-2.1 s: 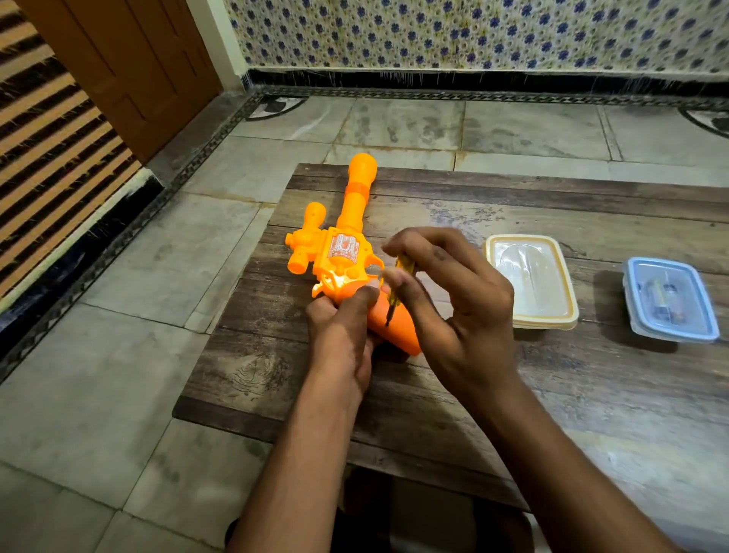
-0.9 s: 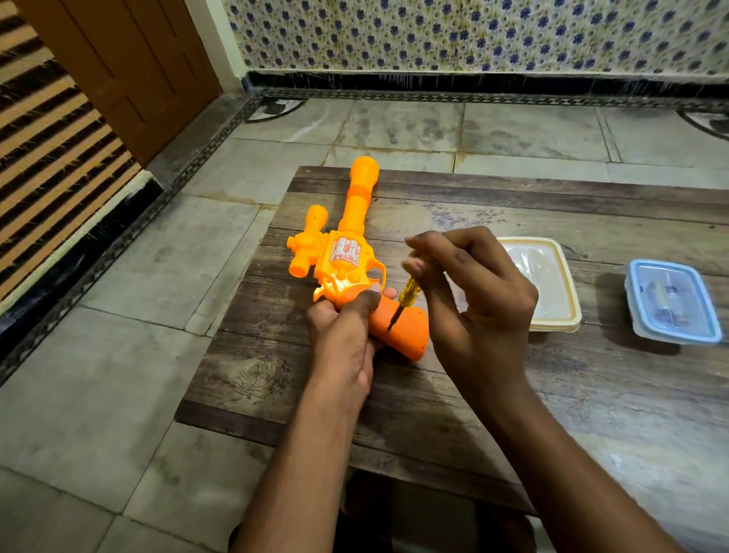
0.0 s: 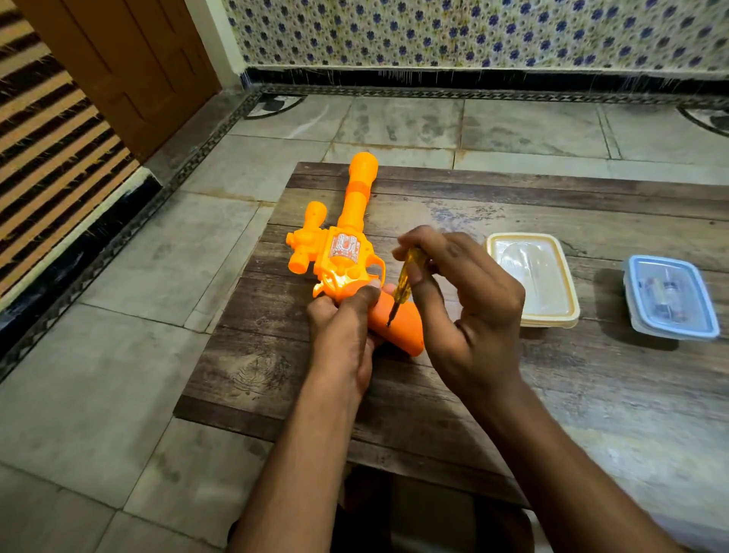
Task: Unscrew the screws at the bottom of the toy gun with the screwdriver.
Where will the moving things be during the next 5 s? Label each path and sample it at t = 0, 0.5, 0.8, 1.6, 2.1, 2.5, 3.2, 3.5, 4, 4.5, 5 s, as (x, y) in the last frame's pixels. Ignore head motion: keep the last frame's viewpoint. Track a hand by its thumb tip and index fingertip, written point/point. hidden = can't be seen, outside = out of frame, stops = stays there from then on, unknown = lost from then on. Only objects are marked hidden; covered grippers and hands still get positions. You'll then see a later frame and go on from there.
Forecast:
yellow screwdriver: (403, 285) (406, 289) (405, 290) (403, 289) (409, 282) (406, 276) (401, 274) (401, 270) (396, 270) (405, 269) (407, 272)
right hand: (416, 261)/(410, 242) (421, 259)/(408, 230) (419, 263)/(416, 222) (412, 262)/(407, 235) (405, 264)/(410, 231) (403, 265)/(408, 236) (414, 264)/(404, 213) (398, 269)/(400, 212) (394, 271)/(398, 213) (405, 270)/(410, 209) (401, 269)/(409, 225)

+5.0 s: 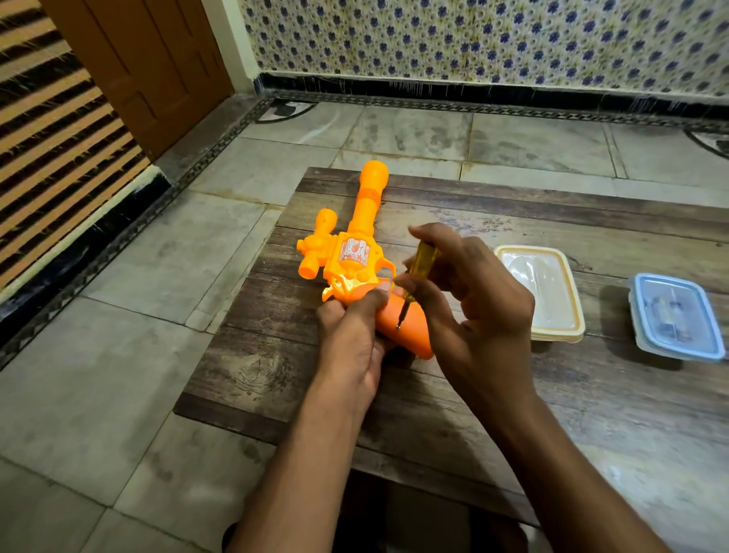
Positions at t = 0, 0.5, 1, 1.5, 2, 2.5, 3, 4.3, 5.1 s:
right hand: (410, 276)/(420, 233) (420, 279)/(419, 222) (420, 279)/(422, 219) (423, 270)/(421, 222) (410, 279)/(412, 226) (407, 274)/(410, 230) (411, 285)/(407, 227) (418, 277)/(420, 220) (406, 283)/(410, 223)

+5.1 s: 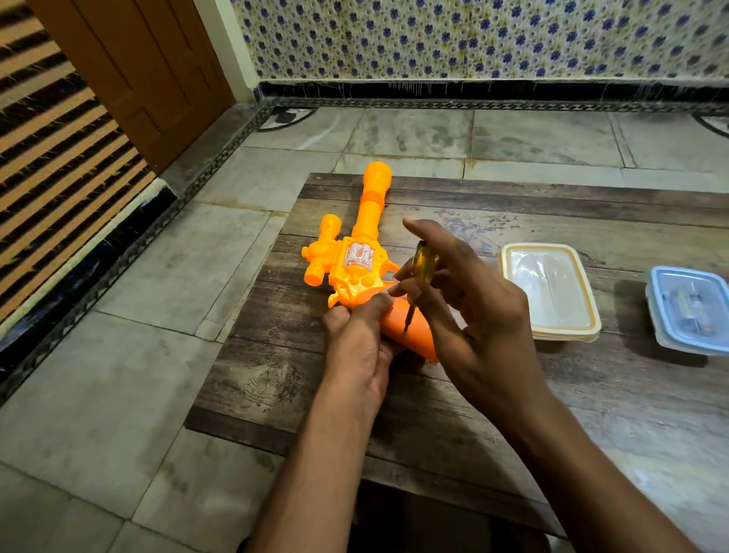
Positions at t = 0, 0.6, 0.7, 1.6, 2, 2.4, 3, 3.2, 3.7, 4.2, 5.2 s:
orange toy gun: (359, 260) (360, 259) (360, 260) (349, 262) (343, 264) (343, 264) (342, 256) (357, 240) (428, 229) stops
yellow screwdriver: (419, 280) (433, 276) (438, 275) (438, 285) (418, 259) (432, 253) (428, 287) (441, 282) stops
orange battery cover: (415, 327) (417, 328) (418, 329) (396, 330) (389, 329) (391, 331) (386, 322) (398, 318) hidden hidden hidden
small metal screw: hidden hidden hidden (384, 335) (376, 335) (379, 338) (374, 328) (391, 321) hidden hidden hidden
left hand: (394, 295)/(381, 286) (395, 296)/(383, 282) (395, 294)/(381, 284) (380, 298)/(372, 282) (371, 297)/(365, 282) (372, 300)/(368, 284) (358, 289)/(366, 277) (377, 274)/(374, 268) (456, 275)/(408, 241) (460, 272)/(423, 249) (448, 271)/(418, 247)
right hand: (413, 287)/(414, 226) (431, 274)/(433, 219) (440, 278)/(439, 213) (451, 284)/(428, 266) (414, 299)/(413, 291) (428, 310)/(421, 299) (426, 297)/(416, 272) (422, 281)/(416, 300) (425, 325)/(413, 303) (419, 327)/(401, 311) (421, 316)/(405, 294)

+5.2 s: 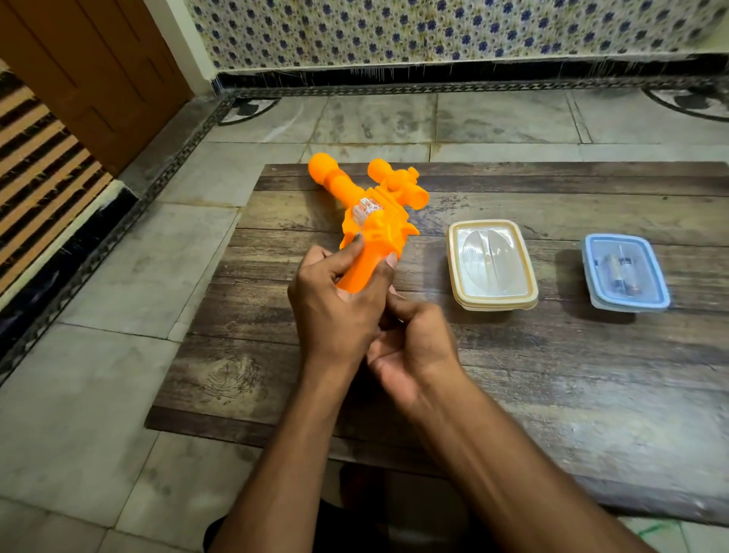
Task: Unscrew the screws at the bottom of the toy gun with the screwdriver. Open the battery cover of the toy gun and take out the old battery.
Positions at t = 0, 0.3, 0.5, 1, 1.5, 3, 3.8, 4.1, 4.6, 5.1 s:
orange toy gun: (371, 217) (364, 215) (353, 209) (313, 216) (276, 261) (294, 268) (300, 254) stops
orange battery cover: hidden hidden hidden hidden (334, 323) (343, 332) (328, 310) (330, 302) (333, 303) (378, 328)
left hand: (390, 252)/(362, 231) (379, 246)/(349, 228) (362, 236)/(337, 221) (318, 241)/(314, 241) (299, 284)/(280, 283) (318, 297)/(314, 303) (319, 279)/(316, 281) (325, 270)/(324, 271) (327, 271)/(320, 286) (325, 275)/(320, 279)
right hand: (370, 298)/(356, 278) (362, 314)/(339, 275) (363, 317)/(343, 275) (380, 291)/(371, 274) (402, 305)/(389, 308) (392, 333)/(422, 337) (360, 350)/(355, 310) (366, 350)/(360, 303) (353, 328)/(354, 307) (373, 320)/(355, 296)

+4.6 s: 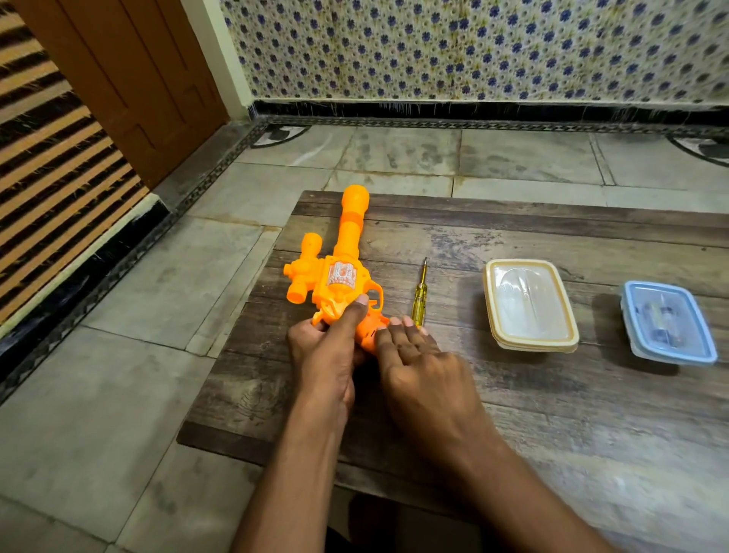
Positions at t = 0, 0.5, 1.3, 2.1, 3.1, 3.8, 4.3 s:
orange toy gun: (342, 278) (339, 280) (347, 280) (343, 281) (329, 285) stops
yellow screwdriver: (420, 296) (420, 296) (420, 296) (420, 296) (421, 295) (412, 289) (405, 312)
orange battery cover: (377, 333) (432, 366) (538, 430) (525, 422) (532, 408) stops
black and white AA battery: hidden hidden (399, 333) (396, 335) (378, 343) stops
left hand: (368, 300)/(361, 314) (365, 303)/(361, 307) (370, 300)/(361, 301) (369, 300)/(354, 301) (351, 306)/(337, 306) stops
right hand: (392, 358)/(391, 336) (416, 353)/(399, 327) (517, 413)/(536, 424) (504, 435)/(484, 393) (407, 342)/(395, 315) (441, 286)/(437, 276) (440, 310)/(422, 290)

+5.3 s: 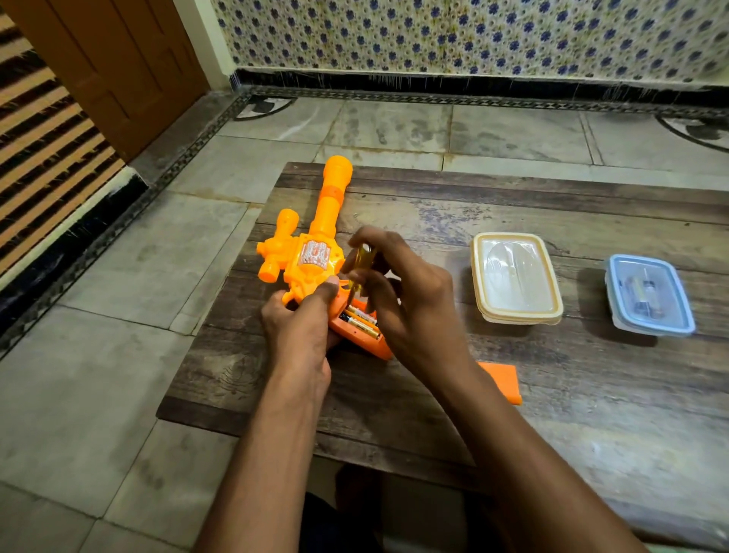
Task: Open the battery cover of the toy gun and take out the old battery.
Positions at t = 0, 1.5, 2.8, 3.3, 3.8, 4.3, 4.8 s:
yellow screwdriver: (359, 269) (350, 247) (371, 280) (350, 280) (375, 249) (375, 241) (396, 273)
left hand: (337, 279)/(313, 278) (319, 271)/(314, 275) stops
right hand: (372, 269)/(358, 239) (341, 222)/(345, 222) (358, 306)/(352, 266) (346, 301)/(362, 293) (385, 261)/(376, 251) (386, 255)/(387, 253) (398, 267)/(400, 221)

